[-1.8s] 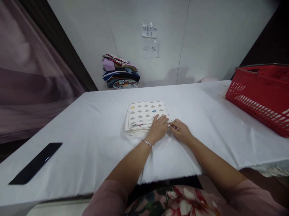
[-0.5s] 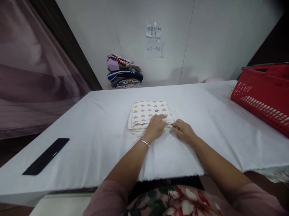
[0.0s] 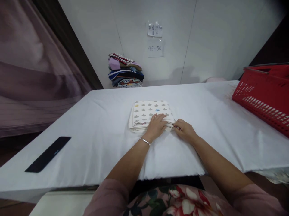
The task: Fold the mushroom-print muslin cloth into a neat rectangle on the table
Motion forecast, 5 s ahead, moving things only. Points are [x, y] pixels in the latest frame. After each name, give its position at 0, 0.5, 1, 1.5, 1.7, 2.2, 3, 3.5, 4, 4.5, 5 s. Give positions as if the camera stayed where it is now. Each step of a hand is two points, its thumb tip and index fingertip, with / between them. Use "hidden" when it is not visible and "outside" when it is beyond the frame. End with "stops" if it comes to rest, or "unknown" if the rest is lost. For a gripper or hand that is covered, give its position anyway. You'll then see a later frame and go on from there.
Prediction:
left hand: [167, 126]/[167, 125] [166, 123]/[167, 124] [169, 124]/[170, 126] [170, 125]/[170, 127] [170, 125]/[170, 127] [168, 125]/[171, 126] [171, 124]/[171, 125] [169, 125]/[169, 126] [170, 126]/[171, 128] [163, 126]/[165, 122] [143, 126]/[150, 121]

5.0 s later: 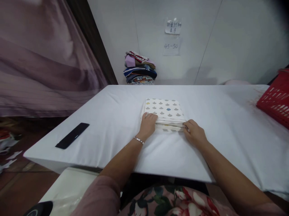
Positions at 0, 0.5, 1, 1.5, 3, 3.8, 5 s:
left hand: [152, 122]/[159, 118] [154, 123]/[160, 119] [161, 125]/[163, 125] [159, 124]/[164, 124] [166, 127]/[166, 128] [156, 128]/[157, 127] [143, 121]/[142, 126]
right hand: [186, 129]/[183, 127] [185, 129]/[180, 126] [185, 128]/[180, 125] [185, 128]/[181, 125] [180, 128]/[176, 126] [173, 131]/[168, 129] [173, 132]/[166, 130]

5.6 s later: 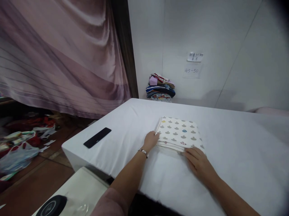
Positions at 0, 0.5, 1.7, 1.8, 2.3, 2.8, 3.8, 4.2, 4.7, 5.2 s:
white patterned muslin cloth: [178, 134] [179, 134] [178, 134] [178, 133] [177, 134] [183, 136] [194, 136] stops
left hand: [157, 134]/[156, 138] [162, 128]/[158, 132] [169, 127]/[164, 122] [169, 127]/[164, 122] [169, 127]/[165, 122] [174, 130]/[168, 125] [187, 152]/[188, 149] [187, 153]/[187, 151] [188, 150]/[188, 148] [187, 150]/[188, 148]
right hand: [189, 159]/[183, 153] [188, 158]/[181, 147] [192, 158]/[184, 147] [192, 158]/[184, 147] [184, 133]/[184, 129] [194, 137]/[195, 130] [207, 152]/[202, 148] [208, 153]/[203, 150] [209, 156]/[203, 148] [209, 151]/[203, 146]

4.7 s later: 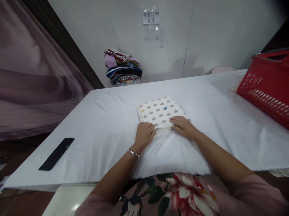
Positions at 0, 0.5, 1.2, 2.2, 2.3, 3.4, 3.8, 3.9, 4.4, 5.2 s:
left hand: [156, 129]/[157, 127] [155, 129]/[157, 127] [157, 132]/[158, 126] [157, 127]/[157, 124] [156, 127]/[157, 124] [159, 131]/[158, 128] [160, 116]/[157, 109] [159, 114]/[154, 108] [165, 111]/[161, 104] [163, 128]/[166, 122]

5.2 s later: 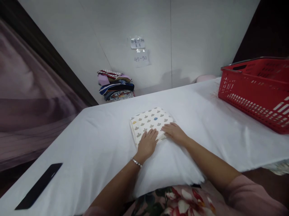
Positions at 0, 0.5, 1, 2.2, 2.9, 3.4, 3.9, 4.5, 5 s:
left hand: [156, 140]/[159, 132] [155, 138]/[155, 134] [157, 139]/[155, 134] [156, 139]/[157, 138] [138, 132]/[136, 133] [137, 135]/[137, 137] [135, 122]/[135, 125] [134, 119]/[134, 123] [130, 123]/[132, 128]
right hand: [166, 133]/[161, 131] [170, 131]/[166, 127] [167, 132]/[163, 129] [163, 141]/[156, 133] [163, 141]/[158, 134] [143, 136]/[142, 130] [143, 138]/[142, 132] [143, 138]/[141, 134] [143, 138]/[141, 134]

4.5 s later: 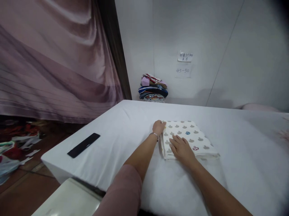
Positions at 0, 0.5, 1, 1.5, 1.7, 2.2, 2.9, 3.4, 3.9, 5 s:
left hand: [165, 123]/[163, 126] [161, 125]/[160, 130] [163, 132]/[163, 136] [165, 134]/[166, 136] [163, 136]/[166, 135] [163, 132]/[163, 137] [164, 128]/[164, 130] [163, 125]/[161, 120] [175, 128]/[172, 123] [176, 133]/[176, 131]
right hand: [171, 145]/[169, 140] [172, 145]/[169, 140] [173, 145]/[170, 138] [170, 133]/[170, 129] [163, 133]/[164, 128] [162, 139]/[161, 130] [160, 157]/[158, 150] [159, 156]/[157, 151] [159, 162]/[156, 160] [191, 153]/[188, 148]

